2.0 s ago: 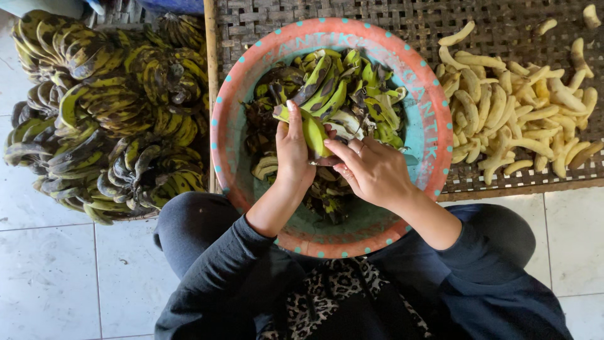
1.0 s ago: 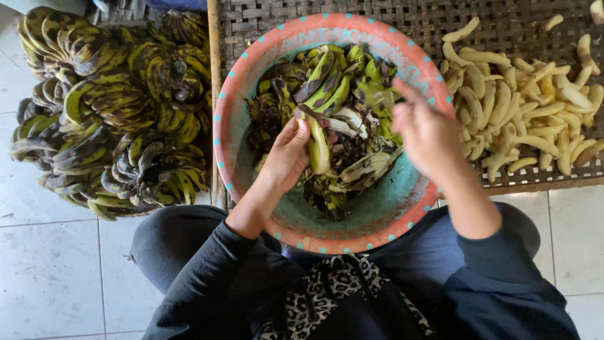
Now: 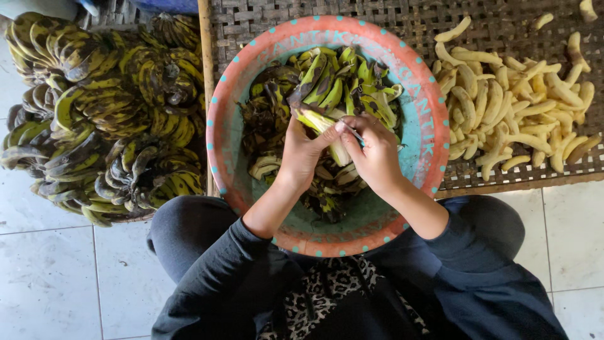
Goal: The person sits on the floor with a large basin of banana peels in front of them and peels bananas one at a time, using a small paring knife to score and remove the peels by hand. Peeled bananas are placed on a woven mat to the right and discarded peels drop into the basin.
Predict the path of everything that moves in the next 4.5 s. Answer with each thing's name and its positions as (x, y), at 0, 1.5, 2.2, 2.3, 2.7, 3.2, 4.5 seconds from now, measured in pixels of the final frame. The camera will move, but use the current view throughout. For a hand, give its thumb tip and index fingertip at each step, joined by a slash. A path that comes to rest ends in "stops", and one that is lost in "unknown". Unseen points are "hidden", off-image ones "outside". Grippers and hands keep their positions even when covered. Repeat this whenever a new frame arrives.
paring knife with teal handle: (359, 136) (350, 108) (372, 127) (372, 127) (371, 128) (373, 131) hidden
small green banana: (326, 130) (329, 124) (341, 127) (341, 128) (348, 131) (348, 118) (314, 132)
left hand: (338, 126)/(323, 103) (343, 133)/(337, 108) (355, 138)/(343, 100) (349, 133)/(339, 98) (346, 121)/(336, 94) (355, 130)/(339, 107) (314, 121)/(319, 99)
right hand: (344, 131)/(347, 124) (356, 115)/(348, 94) (357, 114)/(353, 115) (357, 113)/(353, 114) (362, 105)/(357, 111) (369, 107)/(357, 108) (370, 135)/(375, 97)

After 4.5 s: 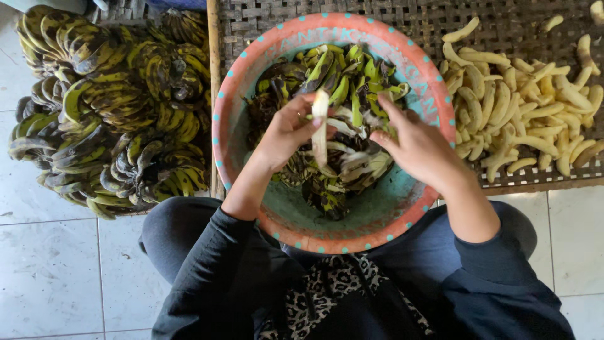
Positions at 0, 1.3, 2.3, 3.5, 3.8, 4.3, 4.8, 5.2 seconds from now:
paring knife with teal handle: hidden (385, 105) hidden hidden (380, 105) (365, 112) (351, 119) (370, 110)
small green banana: (320, 130) (371, 108) hidden hidden hidden hidden hidden hidden
green banana with dark streaks: hidden hidden (334, 122) (312, 111) (331, 108) (237, 55) (288, 92) (319, 94)
left hand: (320, 119)/(325, 97) (353, 106)/(346, 99) (306, 101)/(321, 89) (291, 106)/(304, 83) (324, 112)/(325, 99) (262, 76)/(271, 46) (285, 88)/(302, 71) (298, 80)/(322, 65)
right hand: (377, 135)/(382, 96) (364, 117)/(373, 121) (396, 100)/(410, 68) (322, 108)/(324, 95) (379, 70)/(366, 80) (344, 102)/(346, 91) (325, 118)/(336, 107) (364, 77)/(352, 93)

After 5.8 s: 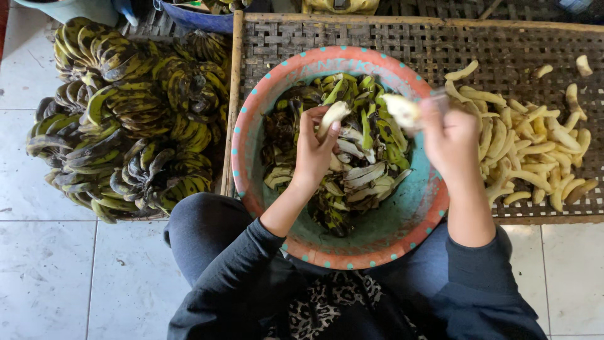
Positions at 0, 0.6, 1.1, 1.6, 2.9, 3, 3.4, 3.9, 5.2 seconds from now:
paring knife with teal handle: (440, 104) (403, 138) (392, 159) (415, 132) hidden hidden hidden (397, 145) hidden
green banana with dark streaks: (331, 123) (347, 139) (328, 118) (311, 118) (477, 78) stops
green banana with blackened end: hidden hidden hidden hidden (331, 95) (341, 118) (333, 114) (347, 106) (317, 115)
left hand: (338, 123)/(330, 111) (347, 128)/(357, 117) (326, 116)/(336, 100) (309, 105)/(301, 95) (317, 90)/(326, 88) (329, 109)/(343, 107) (355, 116)/(370, 126) (337, 128)/(359, 110) (310, 112)/(319, 106)
right hand: (422, 103)/(414, 112) (365, 129)/(370, 115) (362, 141)/(372, 130) (383, 129)/(398, 101) (402, 112)/(414, 84) (393, 119)/(402, 90) (397, 121)/(408, 103) (401, 119)/(389, 120) (355, 153)/(357, 131)

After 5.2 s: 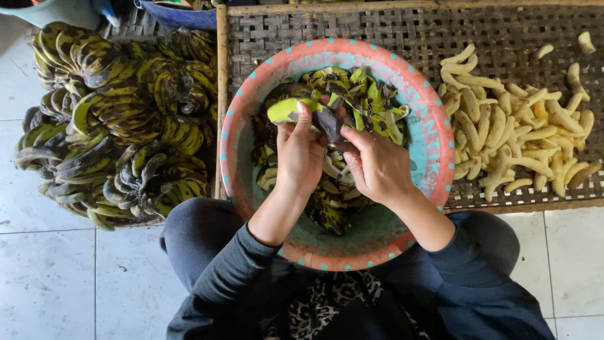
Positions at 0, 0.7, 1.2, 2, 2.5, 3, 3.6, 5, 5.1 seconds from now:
paring knife with teal handle: hidden (403, 102) hidden hidden hidden (367, 135) (361, 132) (361, 147) (361, 148)
green banana with blackened end: (307, 113) (336, 119) (330, 105) (343, 116) (314, 95) (328, 112) (321, 111) (327, 121) (326, 122)
left hand: (300, 110)/(308, 104) (340, 126)/(347, 122) (329, 113)/(339, 96) (354, 132)/(355, 111) (320, 111)/(319, 76) (338, 119)/(331, 89) (329, 114)/(338, 101) (328, 117)/(326, 105) (323, 113)/(325, 104)
right hand: (347, 151)/(347, 129) (408, 108)/(410, 92) (369, 143)/(366, 123) (379, 141)/(376, 119) (372, 144)/(368, 129) (353, 130)/(357, 124) (349, 130)/(353, 119) (351, 161)/(359, 133) (345, 157)/(358, 134)

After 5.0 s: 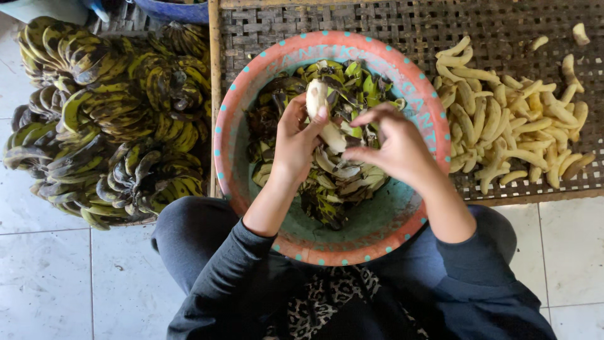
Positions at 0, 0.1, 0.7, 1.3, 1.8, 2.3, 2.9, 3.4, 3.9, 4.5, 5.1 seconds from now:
paring knife with teal handle: (358, 141) (358, 142) (373, 142) (461, 115) (410, 121) (403, 127) (393, 139) (385, 148) (367, 107) (388, 149) (398, 148)
green banana with blackened end: (323, 115) (322, 117) (322, 113) (332, 128) (353, 131) (343, 128) (315, 107) (312, 109) (314, 107) (311, 108) (320, 114)
left hand: (324, 111)/(321, 99) (318, 107)/(321, 98) (315, 101)/(319, 80) (330, 112)/(340, 105) (364, 133)/(367, 111) (354, 125)/(355, 106) (300, 100)/(304, 79) (299, 107)/(302, 87) (305, 104)/(305, 81) (294, 103)/(297, 81) (305, 107)/(312, 88)
right hand: (348, 155)/(355, 127) (342, 152)/(354, 128) (345, 136)/(344, 128) (428, 103)/(421, 109) (369, 124)/(377, 102) (364, 120)/(368, 111) (377, 128)/(387, 115) (354, 138)/(351, 116) (381, 114)/(371, 105) (357, 145)/(367, 99) (356, 142)/(350, 109)

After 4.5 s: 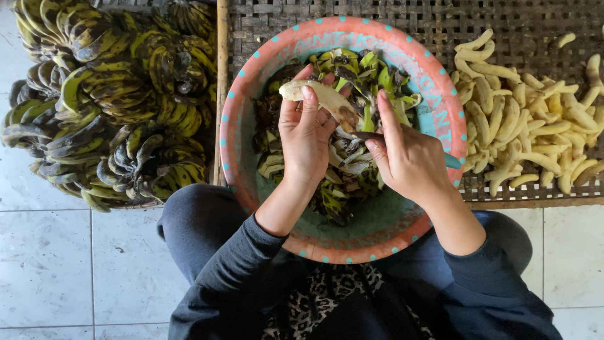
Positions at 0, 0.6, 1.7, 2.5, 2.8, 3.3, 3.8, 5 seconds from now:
paring knife with teal handle: (401, 146) (412, 146) hidden (573, 91) (529, 89) (436, 84) hidden hidden
green banana with blackened end: (323, 99) (332, 106) (337, 103) (522, 107) hidden hidden hidden hidden
green banana with dark spots: hidden hidden hidden hidden (340, 89) (384, 103) (395, 122) (290, 78)
left hand: (306, 93)/(309, 69) (318, 98)/(325, 78) (339, 97)/(336, 73) (319, 100)/(321, 72) (332, 102)/(325, 79) (363, 125)/(372, 90) (371, 140)/(384, 104) (294, 81)/(292, 63)
right hand: (368, 140)/(384, 92) (367, 137)/(365, 102) (370, 143)/(383, 117) (531, 96)/(562, 88) (444, 104)/(457, 79) (436, 99)/(453, 64) (443, 113)/(446, 88) (410, 105)/(401, 104)

